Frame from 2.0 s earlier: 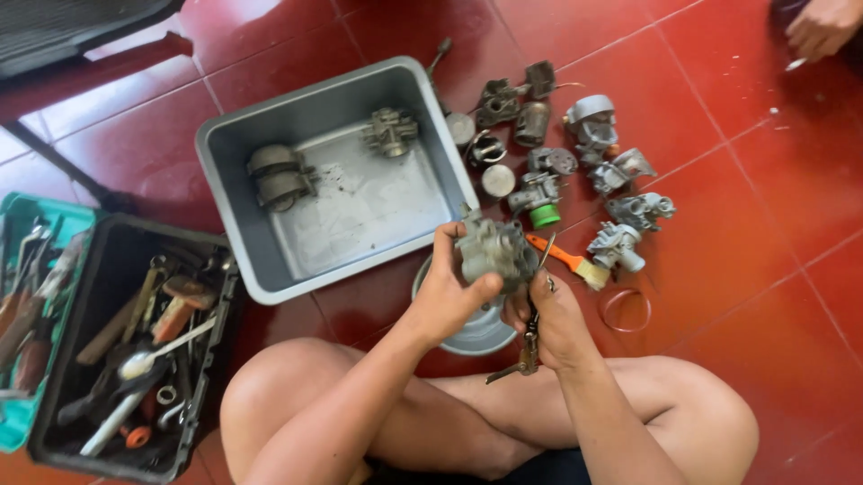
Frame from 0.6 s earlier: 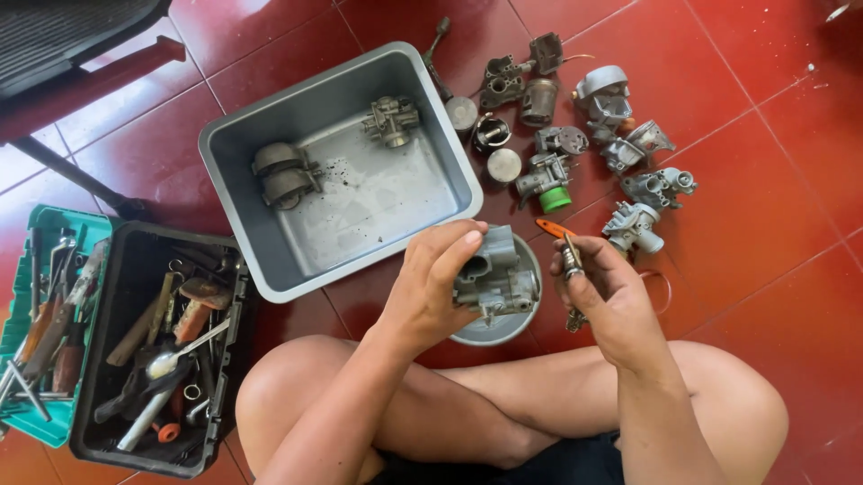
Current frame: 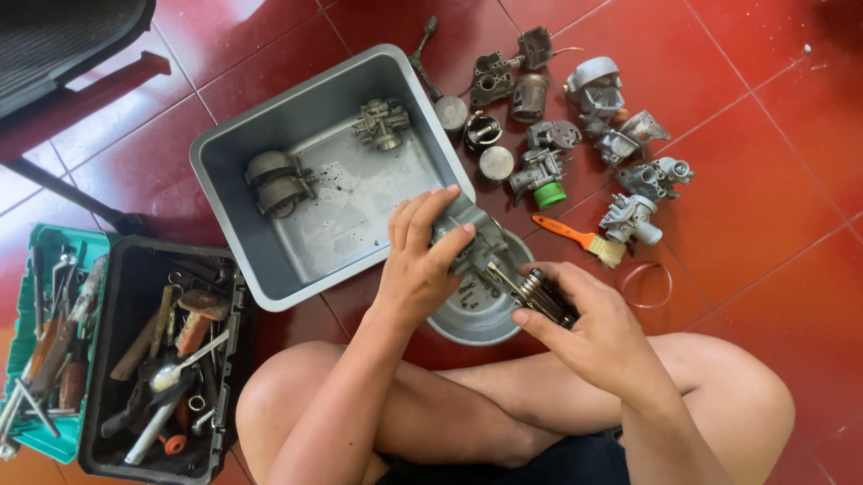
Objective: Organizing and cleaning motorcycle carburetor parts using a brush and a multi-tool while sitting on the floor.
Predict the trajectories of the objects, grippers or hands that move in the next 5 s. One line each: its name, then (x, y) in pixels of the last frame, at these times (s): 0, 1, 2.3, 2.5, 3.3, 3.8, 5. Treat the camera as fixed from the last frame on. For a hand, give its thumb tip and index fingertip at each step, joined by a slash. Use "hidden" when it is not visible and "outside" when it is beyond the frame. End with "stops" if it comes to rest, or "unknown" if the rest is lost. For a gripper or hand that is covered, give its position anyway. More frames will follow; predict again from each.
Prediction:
grey carburetor body: (472, 240) (479, 236) (457, 221) (456, 219) (465, 216) (464, 213) (468, 223)
folding metal multi-tool: (542, 296) (539, 274) (532, 287) (532, 304) (524, 279) stops
left hand: (467, 253)/(468, 230) (466, 226)/(469, 217) (468, 228)/(441, 205) (455, 220)/(439, 207) (447, 213)/(463, 203) (449, 211)/(470, 202) (461, 214)/(479, 216)
right hand: (522, 320)/(523, 273) (536, 240)/(526, 234) (503, 301)/(505, 260) (526, 287)/(498, 279) (503, 293)/(519, 249) (513, 281)/(531, 295) (500, 290)/(530, 266)

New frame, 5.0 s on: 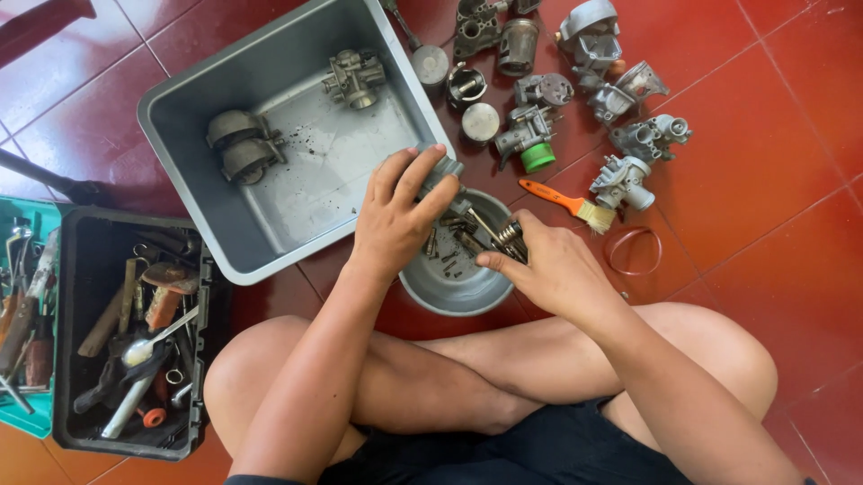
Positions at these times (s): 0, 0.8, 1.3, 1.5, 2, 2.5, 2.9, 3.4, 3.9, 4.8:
grey carburetor body: (442, 186) (343, 173) (427, 170) (449, 213) (454, 214) hidden hidden hidden hidden (351, 291)
folding metal multi-tool: (510, 242) (600, 168) (522, 229) (538, 209) (383, 222) (178, 312) (167, 321) (133, 333) (157, 322) hidden
knife with brown handle: (30, 299) (30, 299) (30, 299) (30, 299) (30, 299) (30, 299) (30, 299) (52, 256) outside outside
left hand: (435, 176)/(454, 178) (370, 202)/(300, 156) (433, 226)/(377, 145) (456, 252)/(429, 178) (461, 250)/(473, 217) (353, 379)/(335, 378) (92, 304)/(76, 312) (100, 267)/(90, 236) (76, 244)/(71, 225) (171, 301)/(161, 279)
right hand: (478, 259)/(511, 233) (597, 176)/(604, 161) (508, 182)/(502, 184) (540, 195)/(534, 184) (381, 204)/(370, 191) (200, 318)/(184, 303) (193, 334)/(170, 324) (147, 308)/(132, 309) (169, 309)/(170, 301) (203, 281)/(184, 264)

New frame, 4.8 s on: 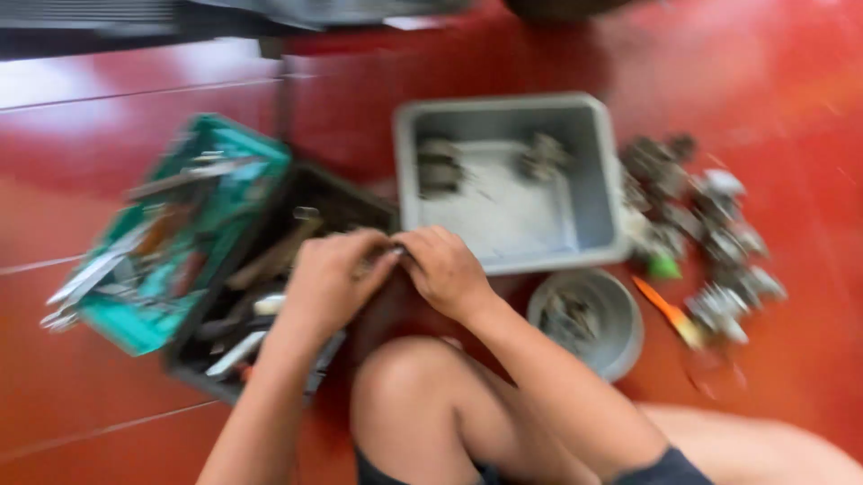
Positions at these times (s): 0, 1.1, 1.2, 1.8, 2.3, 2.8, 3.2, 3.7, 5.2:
grey carburetor body: (572, 321) (581, 295) (600, 296) (589, 295) (598, 246) (582, 240) (586, 236) (581, 237) (578, 242)
small red and black screwdriver: (399, 251) (589, 288) (605, 289) (601, 288) (623, 336) (614, 326) (607, 326) (606, 325) (600, 324)
left hand: (391, 264)/(392, 243) (556, 320)/(544, 275) (575, 329)/(569, 277) (579, 330)/(559, 271) (572, 284)/(563, 228) (563, 272)/(553, 234) (571, 260)/(550, 232) (566, 259)/(547, 235) (569, 265)/(551, 247)
right hand: (396, 258)/(394, 238) (572, 297)/(569, 291) (593, 290)/(583, 281) (598, 292)/(582, 276) (624, 349)/(614, 328) (612, 336)/(607, 317) (607, 332)/(595, 320) (608, 334)/(597, 320) (622, 322)/(584, 321)

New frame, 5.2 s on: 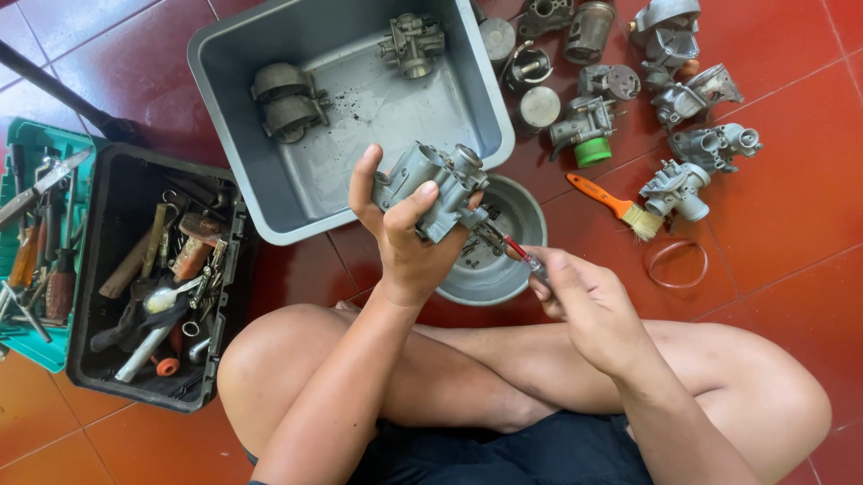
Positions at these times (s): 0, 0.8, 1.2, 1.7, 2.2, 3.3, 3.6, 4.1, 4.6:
grey carburetor body: (431, 191) (434, 190) (436, 191) (450, 196) (451, 194) (450, 192) (454, 194) (459, 197) (454, 192)
left hand: (481, 196)/(427, 193) (478, 193)/(430, 194) (483, 196)/(433, 193) (490, 203)/(450, 198) (490, 204)/(454, 194) (485, 200)/(453, 187) (492, 203)/(461, 191) (501, 207)/(463, 193) (496, 200)/(455, 187)
right hand: (556, 255)/(514, 261) (537, 268)/(520, 256) (526, 262)/(534, 250) (527, 267)/(525, 274) (547, 255)/(509, 265) (520, 266)/(516, 243) (540, 268)/(520, 256) (551, 261)/(519, 252) (526, 264)/(521, 245)

